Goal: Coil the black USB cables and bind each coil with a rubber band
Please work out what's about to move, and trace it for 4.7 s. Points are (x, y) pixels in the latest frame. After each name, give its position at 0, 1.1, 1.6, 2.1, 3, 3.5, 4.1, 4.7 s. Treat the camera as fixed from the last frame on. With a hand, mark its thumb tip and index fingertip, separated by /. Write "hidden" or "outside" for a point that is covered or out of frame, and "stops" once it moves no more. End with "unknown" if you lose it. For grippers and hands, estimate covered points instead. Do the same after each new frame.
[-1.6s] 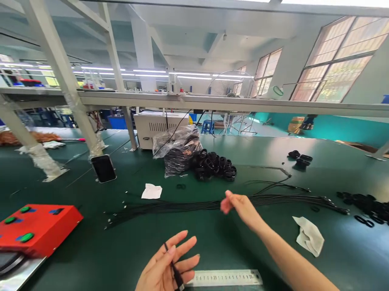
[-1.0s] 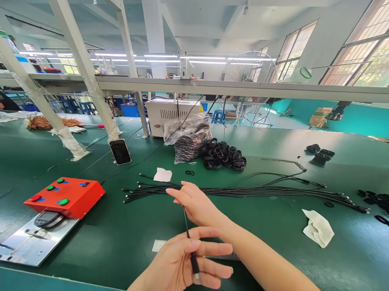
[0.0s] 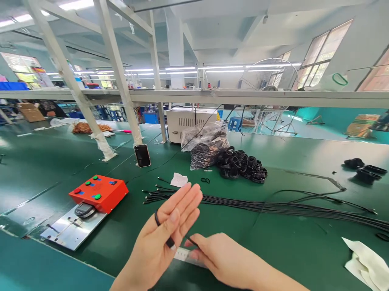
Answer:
black USB cable: (176, 241) (199, 237) (186, 242) (172, 247) (190, 252) (192, 241) (175, 235) (188, 251)

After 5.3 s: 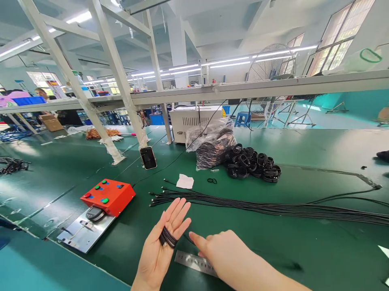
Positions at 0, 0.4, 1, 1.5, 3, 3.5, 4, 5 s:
black USB cable: (168, 238) (179, 238) (181, 253) (165, 235) (195, 212) (195, 210) (195, 208) (205, 214)
left hand: (163, 211)/(176, 197) (182, 216)/(183, 205) (179, 226)/(193, 222) (159, 213)/(168, 198) (196, 196)/(203, 190) unknown
right hand: (209, 250)/(193, 233) (211, 250)/(210, 254) (200, 214)/(214, 216) (209, 264)/(211, 270) (188, 227)/(190, 218) unknown

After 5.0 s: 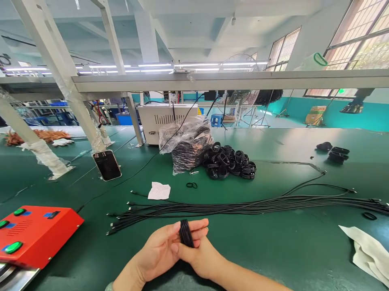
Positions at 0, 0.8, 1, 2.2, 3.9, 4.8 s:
black USB cable: (186, 234) (177, 234) (176, 234) (181, 238) (169, 220) (178, 226)
black rubber band: (194, 185) (194, 185) (194, 185) (194, 185) (182, 220) (187, 227)
left hand: (181, 221)/(200, 222) (180, 213)/(185, 216) (179, 211)/(186, 223) (195, 240)/(194, 235) (184, 214)/(184, 216) (182, 228)/(182, 206)
right hand: (171, 245)/(174, 241) (169, 259)/(173, 228) (184, 260)/(190, 244) (189, 235)/(178, 217) (180, 222)/(190, 222) (188, 240)/(185, 215)

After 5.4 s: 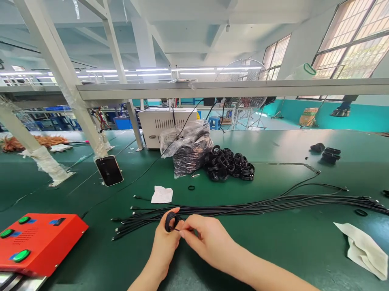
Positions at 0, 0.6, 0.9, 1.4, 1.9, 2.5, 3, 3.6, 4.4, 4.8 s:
black USB cable: (172, 221) (179, 233) (180, 238) (192, 224) (187, 227) (185, 226) (185, 228) (188, 228) (184, 223) (184, 225)
black rubber band: (176, 228) (186, 225) hidden hidden hidden hidden hidden hidden hidden hidden
left hand: (185, 225)/(181, 210) (194, 229)/(187, 206) (193, 230)/(188, 208) (185, 222)/(193, 212) (191, 236)/(189, 207) (198, 239)/(190, 210) (194, 241)/(189, 210) (199, 244)/(193, 210) (195, 239)/(186, 207) (195, 237)/(187, 208)
right hand: (183, 234)/(182, 239) (193, 224)/(190, 223) (200, 203)/(198, 206) (196, 209)/(194, 206) (194, 216)/(193, 212) (193, 226)/(191, 227) (195, 227)/(199, 228) (187, 221)/(196, 226) (186, 232)/(192, 229) (185, 232)/(193, 231)

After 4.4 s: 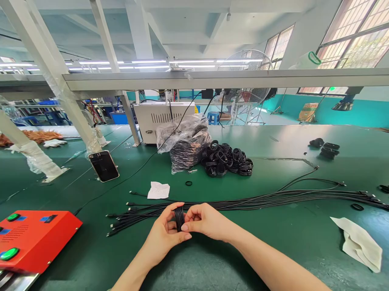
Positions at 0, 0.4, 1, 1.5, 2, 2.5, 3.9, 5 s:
left hand: (191, 234)/(182, 202) (190, 233)/(184, 204) (190, 235)/(189, 209) (172, 209)/(181, 205) (190, 228)/(181, 198) (190, 224)/(183, 203) (186, 223)/(182, 202) (192, 231)/(187, 207)
right hand: (181, 228)/(188, 224) (180, 228)/(189, 227) (181, 244)/(172, 214) (190, 208)/(185, 199) (186, 206)/(188, 219) (182, 216)/(186, 222) (179, 222)/(182, 207) (175, 250)/(178, 206)

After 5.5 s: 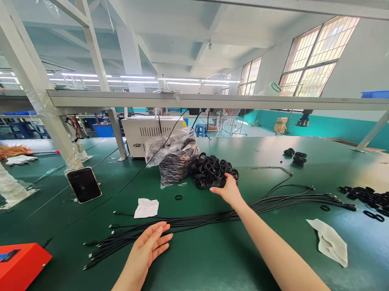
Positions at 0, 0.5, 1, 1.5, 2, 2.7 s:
black USB cable: hidden hidden (202, 221) (201, 221) (196, 205) (157, 289)
left hand: (161, 222)/(165, 220) (157, 225)/(159, 220) (162, 229)/(162, 229) (186, 250)/(195, 261) (201, 275)/(208, 278) (167, 264)/(170, 216)
right hand: (211, 184)/(223, 171) (215, 193)/(214, 185) (208, 212)/(198, 215) (190, 230)/(189, 228) (200, 200)/(204, 204) outside

